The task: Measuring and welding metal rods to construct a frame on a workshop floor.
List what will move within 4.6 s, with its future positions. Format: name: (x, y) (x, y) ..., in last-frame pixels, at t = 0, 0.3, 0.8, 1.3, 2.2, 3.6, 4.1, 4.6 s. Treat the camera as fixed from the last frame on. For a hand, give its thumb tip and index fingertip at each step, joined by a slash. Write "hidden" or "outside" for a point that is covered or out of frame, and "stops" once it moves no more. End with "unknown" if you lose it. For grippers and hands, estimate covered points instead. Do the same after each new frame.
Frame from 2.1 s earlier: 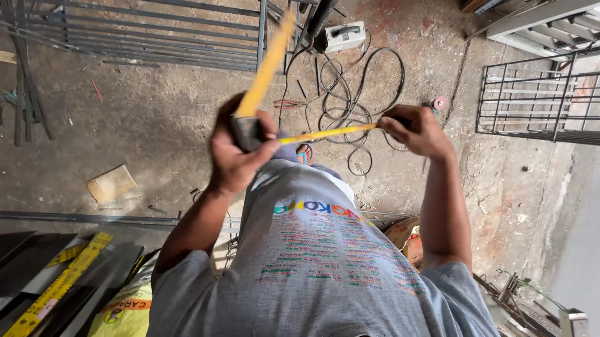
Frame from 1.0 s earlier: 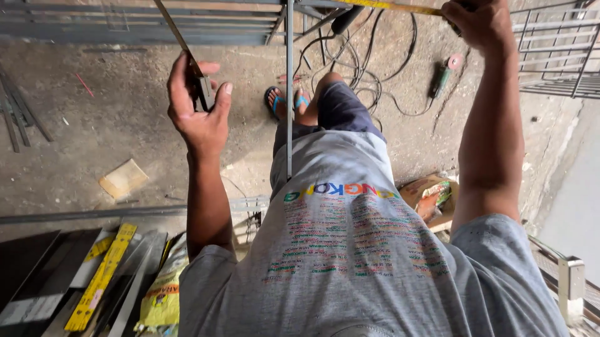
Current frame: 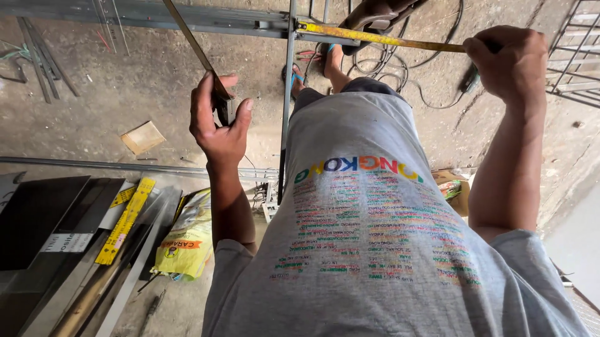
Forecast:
yellow try square with black handle: (202, 56) (202, 45) (217, 31) (228, 35) outside outside outside outside
yellow tape measure: (487, 49) (482, 50) (482, 56) (484, 51) outside hidden hidden outside
left hand: (248, 97)/(210, 75) (252, 98)/(212, 68) (258, 97)/(229, 56) (269, 99)/(239, 61) outside outside outside outside
right hand: (474, 41)/(469, 44) (469, 44)/(464, 45) (468, 49)/(463, 49) (469, 45)/(466, 48) outside unknown

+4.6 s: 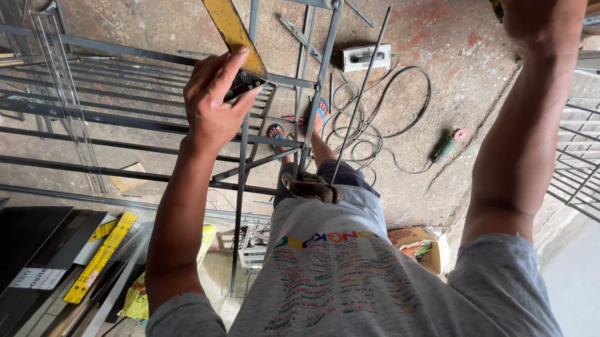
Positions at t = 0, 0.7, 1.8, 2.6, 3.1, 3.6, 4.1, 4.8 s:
yellow try square with black handle: (231, 28) (229, 26) (233, 35) outside outside (238, 30) (242, 35) (237, 30)
brown welding electrode holder: (311, 188) (311, 188) (311, 188) (311, 188) (311, 188) (311, 188) (311, 177) (329, 191)
left hand: (261, 81)/(240, 53) (260, 80)/(242, 54) (259, 82)/(243, 56) (259, 78)/(252, 45) (258, 77)/(252, 44) (259, 72)/(246, 47) (258, 72)/(247, 49) (255, 73)/(243, 45)
right hand: outside (507, 19)/(506, 33) (529, 5)/(514, 28) unknown

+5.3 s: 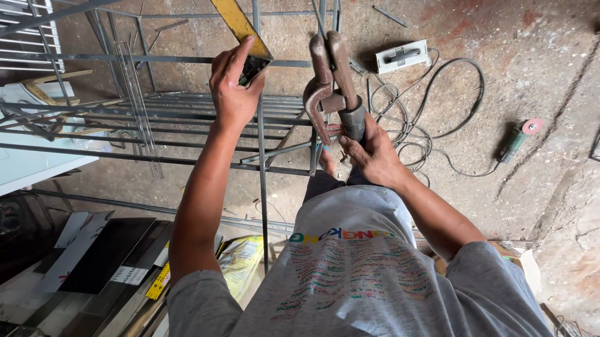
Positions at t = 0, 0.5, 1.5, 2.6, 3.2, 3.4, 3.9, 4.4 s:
brown welding electrode holder: (337, 95) (331, 89) stops
right hand: (343, 140)/(347, 132) (340, 135)/(341, 128) (341, 132)/(347, 129) (338, 131)/(343, 127) (338, 130)/(346, 128) (340, 130)/(347, 126) (338, 128)/(346, 125) (343, 126)/(353, 122)

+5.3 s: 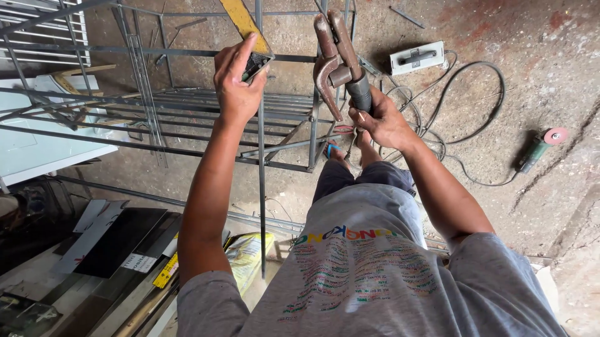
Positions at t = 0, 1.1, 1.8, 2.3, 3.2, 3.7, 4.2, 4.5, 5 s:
yellow try square with black handle: (241, 21) (262, 55) (259, 44) (254, 47) (200, 127) (214, 127) (204, 133) (209, 153) (231, 194)
brown welding electrode holder: (344, 69) (343, 71) (349, 96) (345, 89) (342, 72) (331, 83) (339, 74) (336, 81) (349, 178)
left hand: (268, 63)/(251, 36) (270, 62)/(250, 39) (269, 63)/(248, 37) (268, 67)/(241, 40) (256, 171)/(236, 159) (265, 174)/(247, 162) (249, 174)/(227, 158) (257, 192)/(230, 180) (269, 234)/(245, 223)
right hand: (352, 112)/(355, 108) (348, 110)/(353, 107) (352, 125)/(362, 119) (342, 111)/(352, 97) (328, 101)/(334, 86) (320, 110)/(325, 95) (317, 106)/(323, 84) (323, 115)/(328, 93) (331, 186)/(334, 180)

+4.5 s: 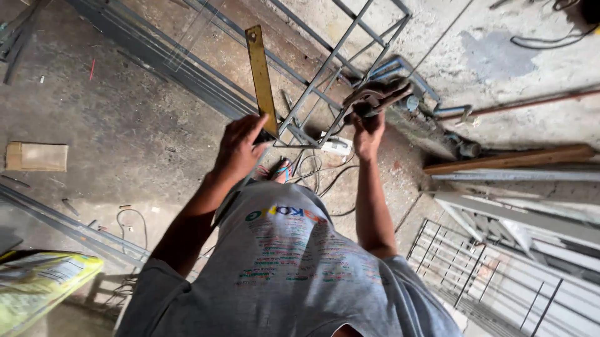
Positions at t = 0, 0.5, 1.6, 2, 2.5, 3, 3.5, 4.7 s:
yellow try square with black handle: (262, 84) (249, 132) (271, 144) (262, 147) (268, 150) (269, 148) (266, 147) (258, 149)
brown welding electrode holder: (375, 98) (362, 159) (346, 152) (341, 129) (341, 115) (335, 112) (319, 108) (322, 109)
left hand: (267, 145)/(268, 116) (256, 190)/(252, 163) (256, 184)/(268, 176) (248, 186)/(259, 179) (251, 183)/(262, 179) (252, 182)/(264, 179) (251, 183)/(261, 178) (234, 184)/(252, 181)
right hand: (349, 116)/(363, 104) (337, 165)/(347, 159) (323, 163)/(329, 160) (324, 140)/(325, 140) (327, 127)/(328, 127) (321, 125)/(324, 124) (309, 124)/(319, 122) (312, 125)/(323, 122)

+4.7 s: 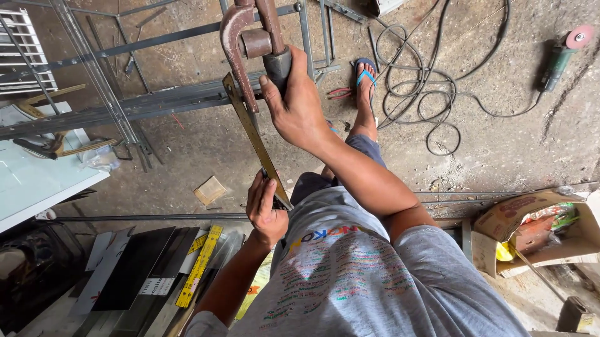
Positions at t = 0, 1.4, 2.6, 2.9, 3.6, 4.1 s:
brown welding electrode holder: (259, 41) (263, 35) (299, 108) (297, 108) (297, 106) (303, 97)
right hand: (265, 78)/(281, 52) (264, 75)/(276, 61) (303, 131)/(310, 116) (302, 131)/(309, 114) (299, 129)/(305, 114) (307, 120)/(312, 110)

